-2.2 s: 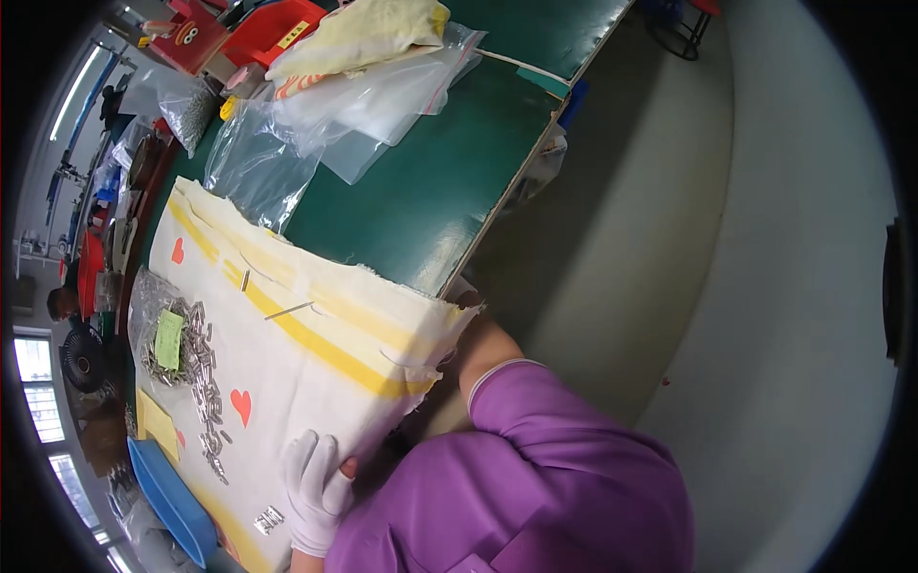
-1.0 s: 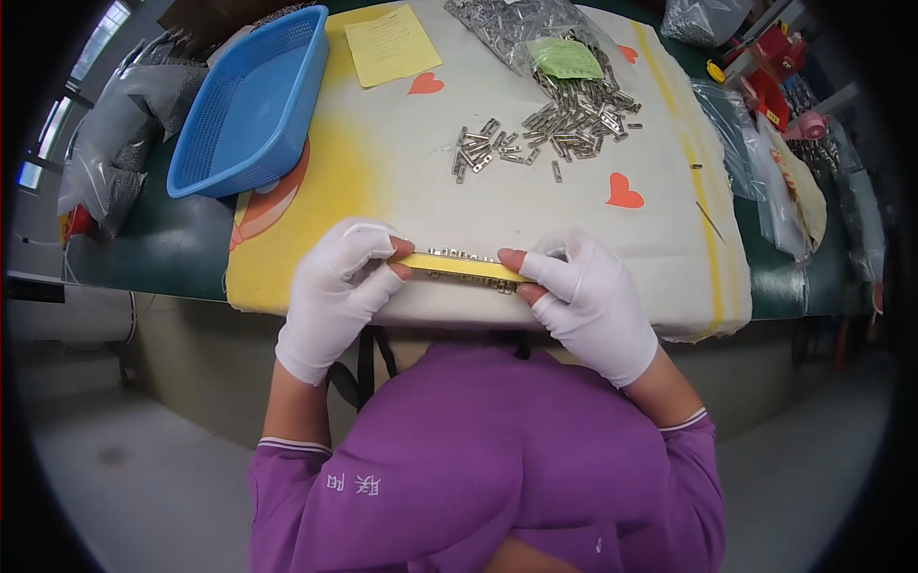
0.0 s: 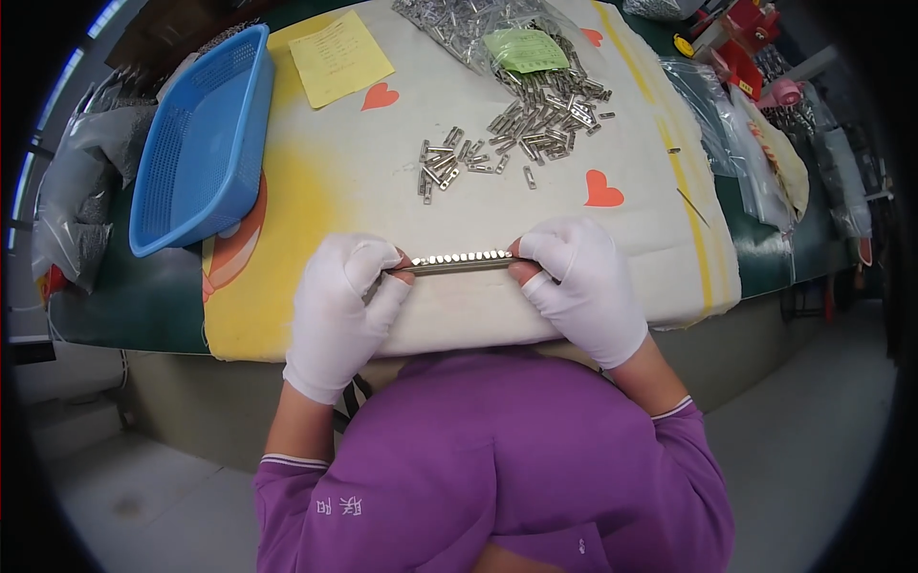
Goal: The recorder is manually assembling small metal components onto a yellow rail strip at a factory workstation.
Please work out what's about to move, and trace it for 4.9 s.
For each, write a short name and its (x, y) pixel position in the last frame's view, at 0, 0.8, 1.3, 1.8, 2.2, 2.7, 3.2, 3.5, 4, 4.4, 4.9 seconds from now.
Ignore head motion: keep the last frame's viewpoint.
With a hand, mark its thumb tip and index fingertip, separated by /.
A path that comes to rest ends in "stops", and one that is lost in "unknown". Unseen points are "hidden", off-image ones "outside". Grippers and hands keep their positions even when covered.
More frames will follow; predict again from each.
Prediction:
yellow rail strip: (462, 266) (460, 265) (461, 284) (460, 288) (460, 300) (462, 295) (462, 299) (465, 298) (460, 298) stops
row of small metal links: (462, 258) (460, 255) (461, 284) (460, 292) (462, 307) stops
left hand: (401, 277)/(393, 262) (396, 275)/(392, 262) (394, 295)/(394, 285) (390, 293)/(388, 274) (395, 309)/(390, 302) (395, 307)/(391, 295) (398, 307)/(399, 296) stops
right hand: (523, 267)/(523, 253) (522, 265)/(521, 256) (531, 282)/(532, 282) (525, 284)/(523, 271) (528, 297)/(526, 288) (519, 301)/(521, 285) (517, 310)/(517, 295) (518, 304)/(515, 288) (517, 317)/(528, 311) (510, 311)/(516, 310) (506, 307)/(517, 308)

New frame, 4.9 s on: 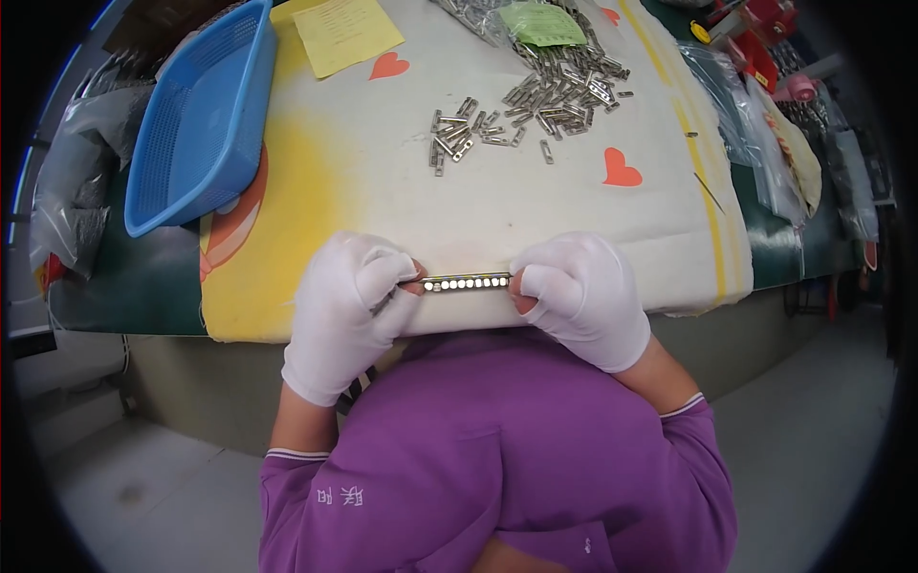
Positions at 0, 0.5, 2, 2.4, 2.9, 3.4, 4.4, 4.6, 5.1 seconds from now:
yellow rail strip: (469, 276) (475, 277) (698, 121) (688, 186) stops
row of small metal links: (469, 284) (479, 274) hidden (180, 154) stops
row of small metal links: (462, 133) (462, 133) (462, 133) (489, 122) (515, 134) (501, 176) (490, 181) (492, 185) (487, 191)
left hand: (409, 285)/(408, 275) (408, 275)/(408, 264) (244, 91)/(260, 69) (450, 165)/(453, 123) (493, 179)/(482, 112) (486, 204)/(482, 152) (458, 199)/(451, 167) (476, 204)/(471, 155) (456, 205)/(438, 157)
right hand: (518, 286)/(531, 287) (554, 279)/(544, 251) (717, 190)/(700, 155) (686, 228)/(698, 202) (532, 166)/(534, 117) (534, 199)/(511, 163) (547, 171)/(506, 149) (550, 176)/(486, 150) (534, 161)/(489, 115)

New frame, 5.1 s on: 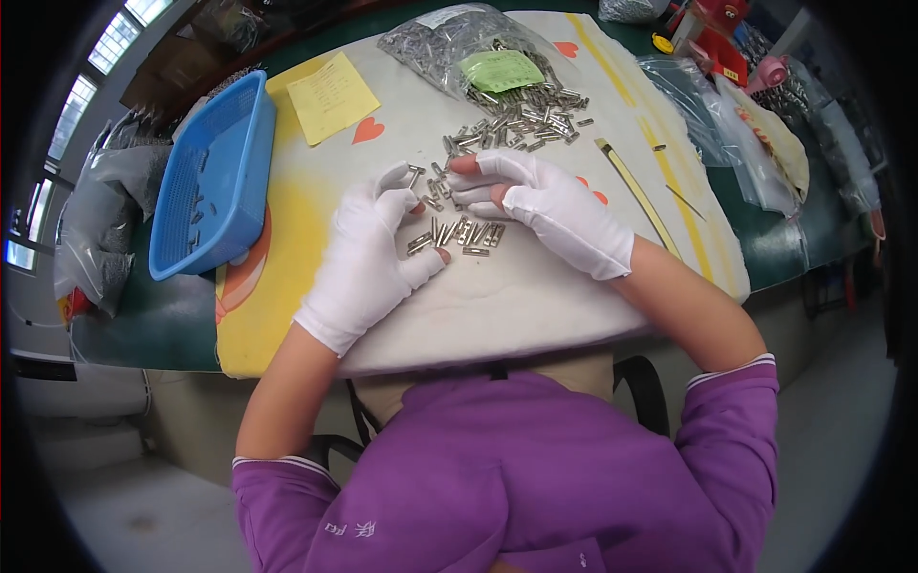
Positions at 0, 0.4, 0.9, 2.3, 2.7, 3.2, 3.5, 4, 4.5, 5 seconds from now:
row of small metal links: (458, 235) (454, 232) (460, 230) (472, 271) (475, 271) (475, 271) (475, 271) (475, 271) (475, 271) (450, 274)
left hand: (435, 251)/(414, 208) (410, 237)/(394, 223) (420, 252)/(398, 230) (436, 301)/(413, 283) (413, 256)/(397, 215) (412, 222)/(406, 209) (388, 223)/(376, 212) (366, 238)/(354, 226) (369, 279)/(353, 255) (383, 302)/(370, 282)
right hand: (494, 201)/(453, 165) (500, 265)/(501, 256) (463, 184)/(440, 193) (469, 145)/(400, 224) (480, 169)/(457, 156) (487, 213)/(471, 202) (450, 204)/(424, 200) (408, 212)/(377, 210) (362, 148)/(337, 202) (380, 154)/(343, 235)

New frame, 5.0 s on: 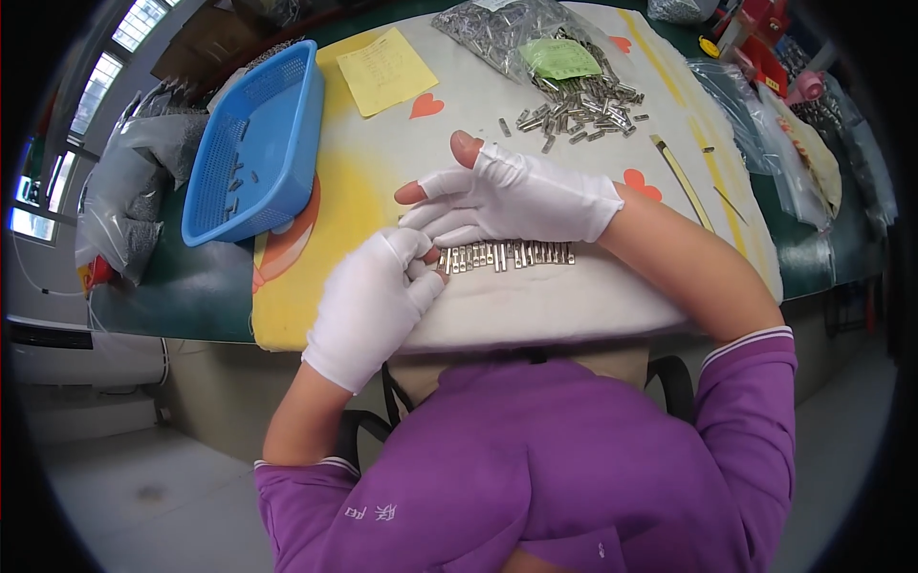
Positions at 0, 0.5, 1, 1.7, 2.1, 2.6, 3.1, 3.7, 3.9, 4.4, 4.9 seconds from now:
row of small metal links: (506, 256) (508, 256) (508, 256) (501, 260) (496, 262) (499, 267) (504, 271) (494, 270) (491, 271) (489, 267) (483, 263)
left hand: (435, 281)/(422, 259) (399, 233)/(395, 217) (411, 270)/(397, 256) (441, 286)/(416, 266) (441, 288)/(420, 267) (513, 354)/(531, 290) (553, 354)/(567, 291) (461, 306)/(458, 262) (469, 328)/(472, 294) (423, 332)/(421, 289) (392, 325)/(403, 259)
right hand: (451, 129)/(399, 210) (485, 200)/(466, 187) (402, 196)/(398, 192) (501, 129)/(435, 202) (539, 247)/(521, 196) (547, 327)/(544, 273) (580, 330)/(583, 264) (544, 329)/(544, 258) (529, 338)/(526, 269) (470, 356)/(468, 279) (453, 360)/(427, 279)

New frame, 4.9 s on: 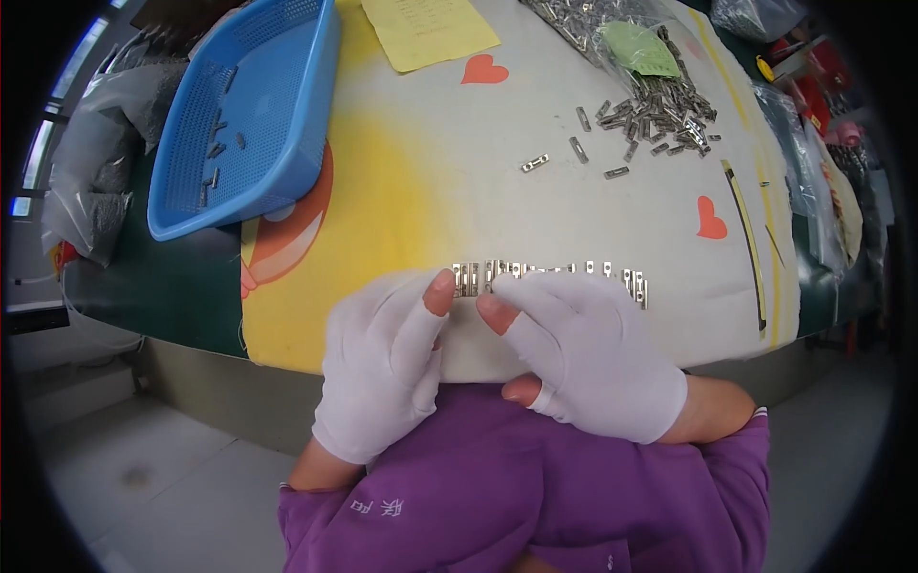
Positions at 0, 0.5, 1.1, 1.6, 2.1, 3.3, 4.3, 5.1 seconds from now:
yellow rail strip: (750, 244) (750, 244) (750, 244) (750, 244) (738, 224) (544, 273) (568, 307) (566, 298)
row of small metal links: (542, 279) (575, 280) (588, 280) (587, 283) (519, 274) (519, 274) (576, 302) (576, 290)
left hand: (422, 342)/(455, 275) (464, 334)/(541, 255) (557, 322)/(638, 241) (595, 309)/(650, 215) (622, 303)/(665, 235) (424, 283)/(421, 256) (465, 307)/(468, 298) (463, 298)/(462, 289)
right hand: (504, 396)/(483, 301) (659, 315)/(650, 231) (631, 309)/(634, 252) (682, 311)/(693, 260) (758, 285)/(764, 274) (649, 293)/(647, 267) (655, 314)/(659, 306) (650, 306)/(654, 291)

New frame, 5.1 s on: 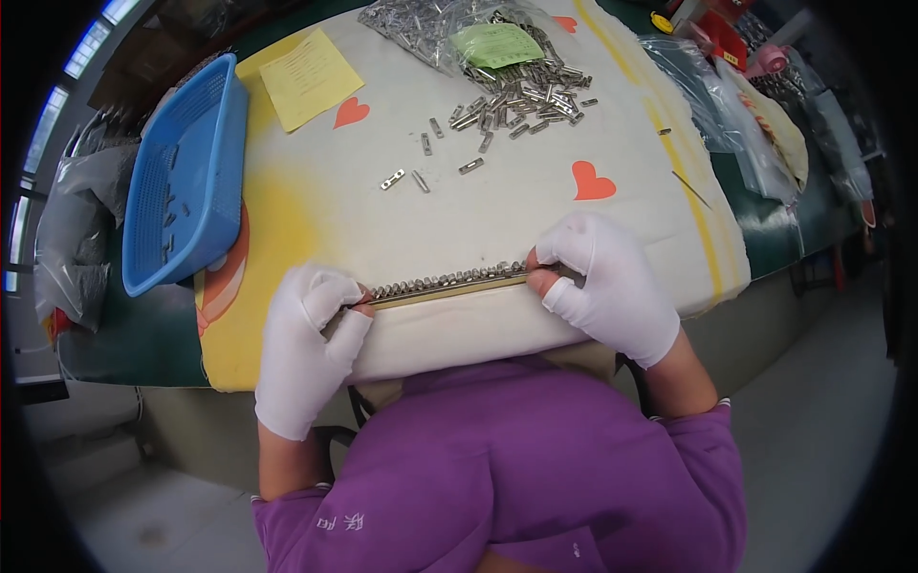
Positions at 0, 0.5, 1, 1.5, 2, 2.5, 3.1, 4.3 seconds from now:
yellow rail strip: (449, 291) (452, 311) (447, 313) (452, 312) (452, 317) (457, 331) (454, 317) (452, 306)
row of small metal links: (449, 281) (452, 311) (443, 315) (452, 314) (453, 321) (458, 338) (454, 320) (452, 306)
left hand: (360, 308)/(353, 300) (362, 334)/(367, 327) (364, 323)/(355, 319) (357, 325)/(346, 314) (359, 334)/(350, 316) (362, 348)/(358, 338) (369, 338)/(358, 319) (360, 326)/(360, 308)
right hand: (539, 281)/(540, 265) (545, 307)/(548, 301) (520, 291)/(543, 286) (542, 296)/(549, 289) (543, 304)/(541, 289) (548, 318)/(549, 312) (544, 308)/(544, 295) (535, 300)/(536, 284)

